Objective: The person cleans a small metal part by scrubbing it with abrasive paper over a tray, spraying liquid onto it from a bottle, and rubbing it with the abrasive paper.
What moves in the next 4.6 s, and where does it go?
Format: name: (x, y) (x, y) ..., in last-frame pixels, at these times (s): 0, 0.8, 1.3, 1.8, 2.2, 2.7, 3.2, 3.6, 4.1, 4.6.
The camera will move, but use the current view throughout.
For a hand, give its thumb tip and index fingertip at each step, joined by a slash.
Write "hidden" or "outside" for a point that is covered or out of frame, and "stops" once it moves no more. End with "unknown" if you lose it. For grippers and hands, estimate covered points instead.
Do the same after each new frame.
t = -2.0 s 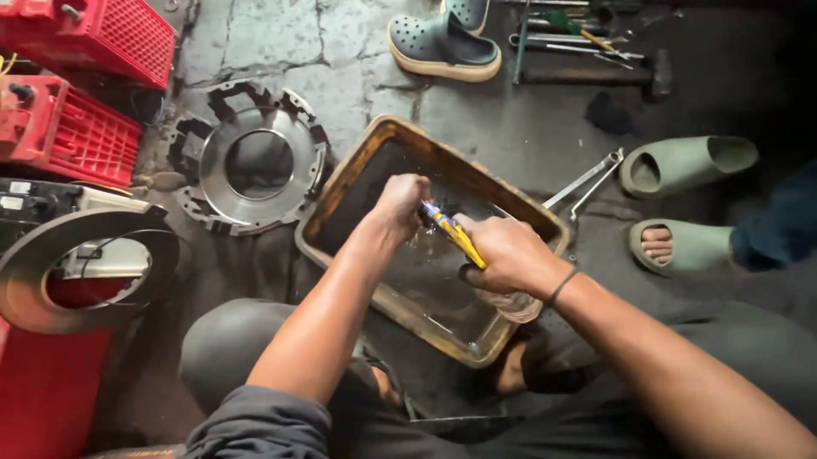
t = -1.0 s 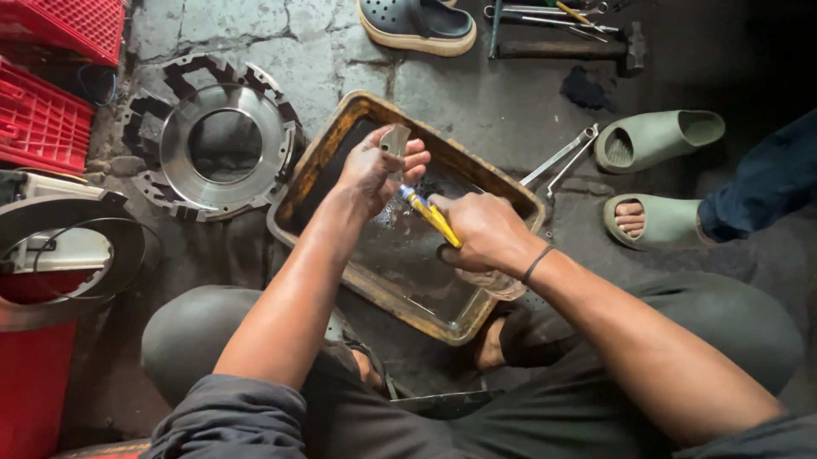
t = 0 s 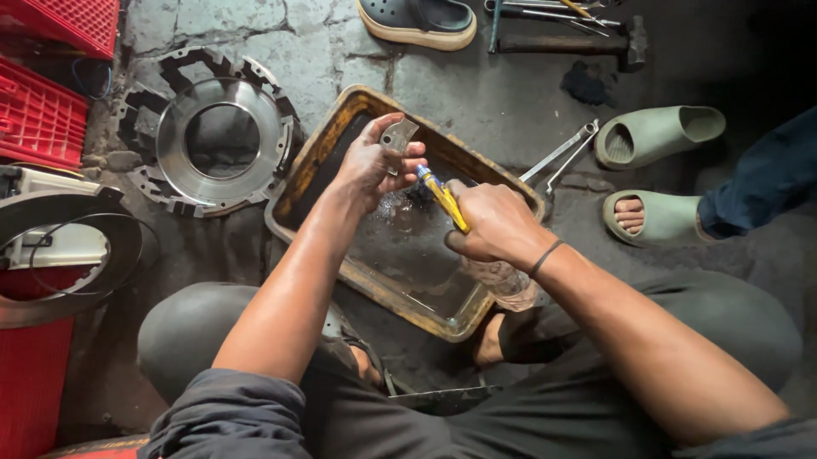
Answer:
clear spray bottle with yellow nozzle: (483, 258) (476, 262) (478, 258) (474, 254) (472, 262) (478, 261) (513, 191) (553, 95) (546, 90) (540, 84)
small curved metal plate with hole: (397, 140) (392, 143) (373, 143) (387, 133) (387, 124) (387, 129) (391, 148) (381, 143) (393, 140) (402, 148)
left hand: (404, 156)/(400, 118) (396, 151)/(391, 116) (352, 104)/(385, 142) (395, 150)/(397, 110) (397, 126)/(399, 114) (358, 107)/(396, 118) (392, 122)/(398, 129) (391, 141)/(391, 136) (401, 146)/(400, 154) (398, 163)/(413, 142)
right hand: (453, 236)/(461, 207) (447, 253)/(445, 210) (449, 249)/(449, 207) (448, 246)/(450, 211) (443, 257)/(441, 215) (447, 253)/(448, 212) (499, 157)/(510, 129) (551, 67)/(577, 63) (541, 77)/(565, 68) (541, 98)/(562, 107)

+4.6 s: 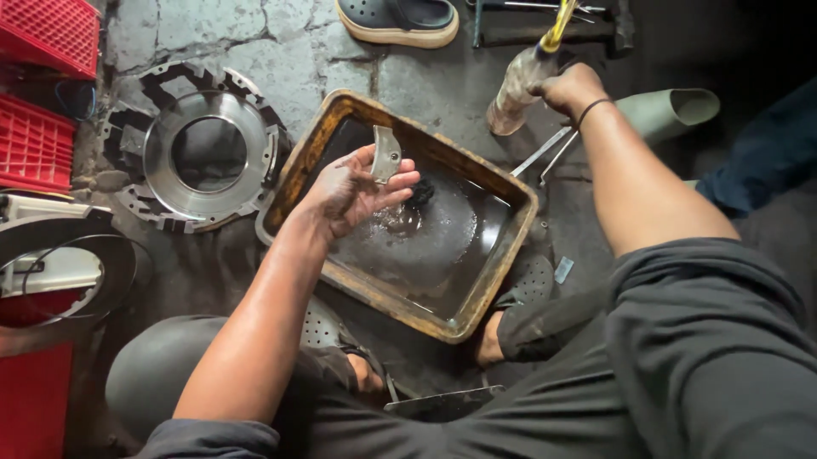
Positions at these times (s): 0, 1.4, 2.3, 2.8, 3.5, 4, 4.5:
clear spray bottle with yellow nozzle: (527, 77) (505, 73) stops
small curved metal plate with hole: (386, 153) (380, 198) (366, 164) (380, 162) (390, 139) (384, 141) (384, 148)
small piece of abrasive paper: (563, 269) (598, 255) (427, 116) (448, 72) (430, 89) (443, 69) (434, 89)
left hand: (382, 169)/(397, 146) (361, 156)/(391, 179) (354, 120)/(377, 150) (383, 164)/(385, 138) (387, 174)/(400, 137) (388, 160)/(394, 149) (392, 153)/(388, 166)
right hand: (530, 89)/(553, 97) (592, 250)/(601, 253) (444, 110)/(434, 89) (483, 69)/(459, 47) (441, 88)/(438, 75) (456, 66)/(457, 59) (441, 80)/(440, 80)

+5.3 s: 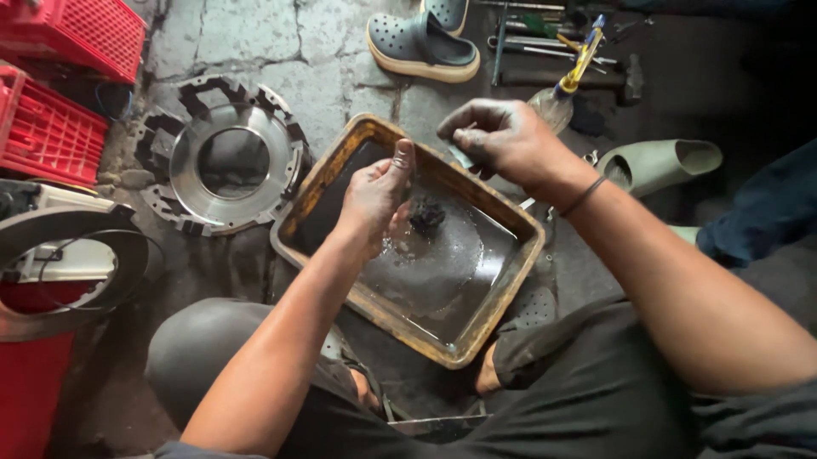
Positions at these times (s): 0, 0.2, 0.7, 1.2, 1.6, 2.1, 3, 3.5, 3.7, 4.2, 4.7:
small curved metal plate with hole: (406, 176) (407, 172) (409, 164) (404, 172) (409, 183) (410, 182) (426, 181) (413, 176) (414, 173) (404, 159) (411, 165)
small piece of abrasive paper: (462, 156) (458, 155) (460, 159) (465, 158) (478, 144) stops
left hand: (406, 144)/(404, 182) (396, 136)/(388, 186) (420, 166)/(420, 172) (384, 133)/(415, 167) (408, 156)/(423, 153) (420, 156)/(426, 175) (418, 188)/(437, 150) (416, 170)/(423, 143) (416, 190)/(420, 140) (430, 162)/(418, 165) (409, 200)/(424, 152)
right hand: (455, 136)/(442, 135) (454, 136)/(443, 138) (455, 141)/(444, 141) (458, 139)/(447, 141) (472, 124)/(459, 124) stops

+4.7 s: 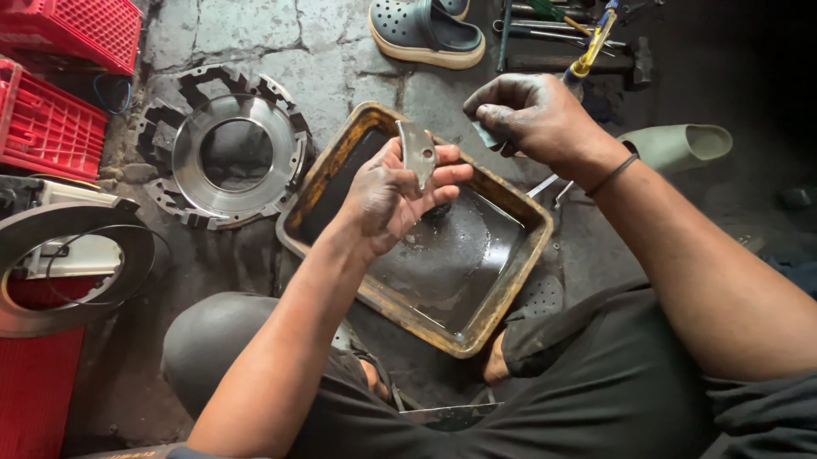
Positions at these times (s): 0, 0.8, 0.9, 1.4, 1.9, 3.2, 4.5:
small curved metal plate with hole: (417, 153) (431, 157) (430, 159) (404, 170) (414, 176) hidden (301, 93)
small piece of abrasive paper: (488, 133) (489, 133) (489, 132) (490, 131) (488, 131) (488, 131) (491, 110)
left hand: (416, 188)/(431, 139) (373, 115)/(449, 140) (369, 113)/(448, 139) (392, 118)/(425, 159) (418, 141)/(433, 142) (414, 134)/(418, 166) (270, 91)/(260, 50)
right hand: (480, 112)/(469, 112) (483, 111)/(471, 110) (483, 110)/(471, 109) (482, 109)/(471, 108) (482, 107)/(471, 107) (482, 108)/(471, 108) (492, 94)/(480, 83)

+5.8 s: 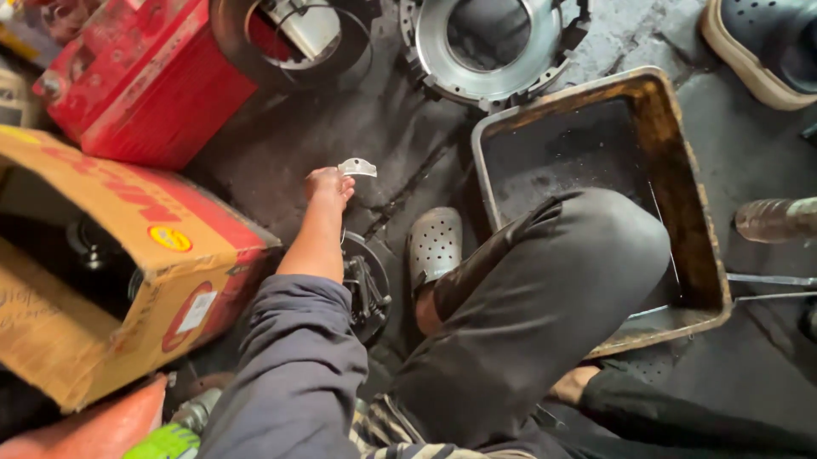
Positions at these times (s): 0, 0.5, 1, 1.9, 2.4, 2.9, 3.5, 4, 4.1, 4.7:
small curved metal plate with hole: (357, 167) (362, 147) (362, 147) (362, 147) (362, 147) (362, 147) hidden hidden hidden hidden
small curved metal plate with hole: hidden hidden hidden (342, 172) (342, 176) (325, 150) (659, 50) (648, 135) (668, 127) (763, 121)
small piece of abrasive paper: hidden hidden hidden (812, 191) outside outside (719, 151) (812, 147) outside outside
left hand: (338, 169)/(340, 167) (341, 177)/(326, 179) (341, 178)/(329, 185) (351, 175)/(314, 171) (345, 170)/(333, 171) (315, 138)/(316, 135) (633, 71)/(678, 20) (666, 72)/(695, 100) (673, 55)/(715, 90) (764, 98)/(777, 86)

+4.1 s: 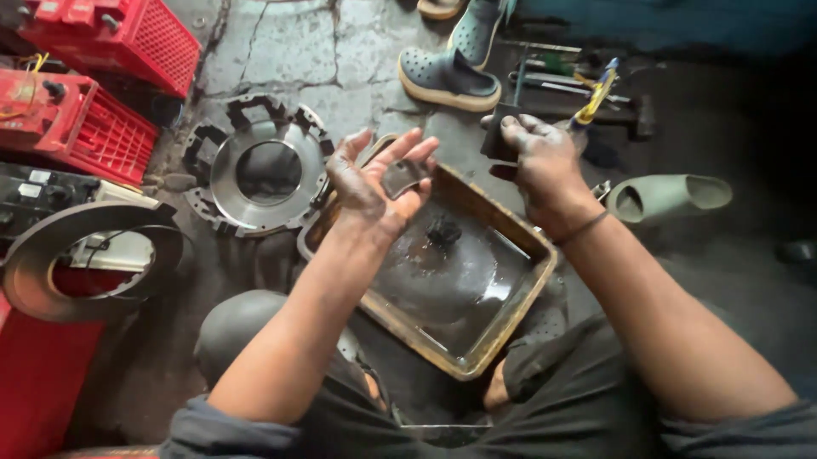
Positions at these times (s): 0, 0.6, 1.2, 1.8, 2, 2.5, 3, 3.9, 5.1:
small curved metal plate with hole: (405, 176) (456, 141) (464, 136) (470, 125) (478, 142) (474, 163) (465, 176) (461, 168) (464, 150)
small piece of abrasive paper: (502, 133) (520, 139) (559, 133) (563, 128) (563, 128) (560, 125) (486, 168) (485, 170) (494, 153)
left hand: (365, 132)/(416, 135) (441, 130)/(449, 114) (488, 128)/(472, 132) (497, 133)/(476, 131) (477, 117)/(469, 138) (459, 124)/(481, 107) (416, 90)/(494, 105) (378, 73)/(479, 75) (370, 71)/(467, 76)
right hand: (504, 125)/(488, 123) (522, 128)/(515, 122) (560, 122)/(553, 114) (571, 118)/(564, 111) (569, 118)/(563, 113) (581, 114)/(568, 112) (485, 170)/(479, 151) (480, 188)/(471, 162) (479, 169)/(481, 144)

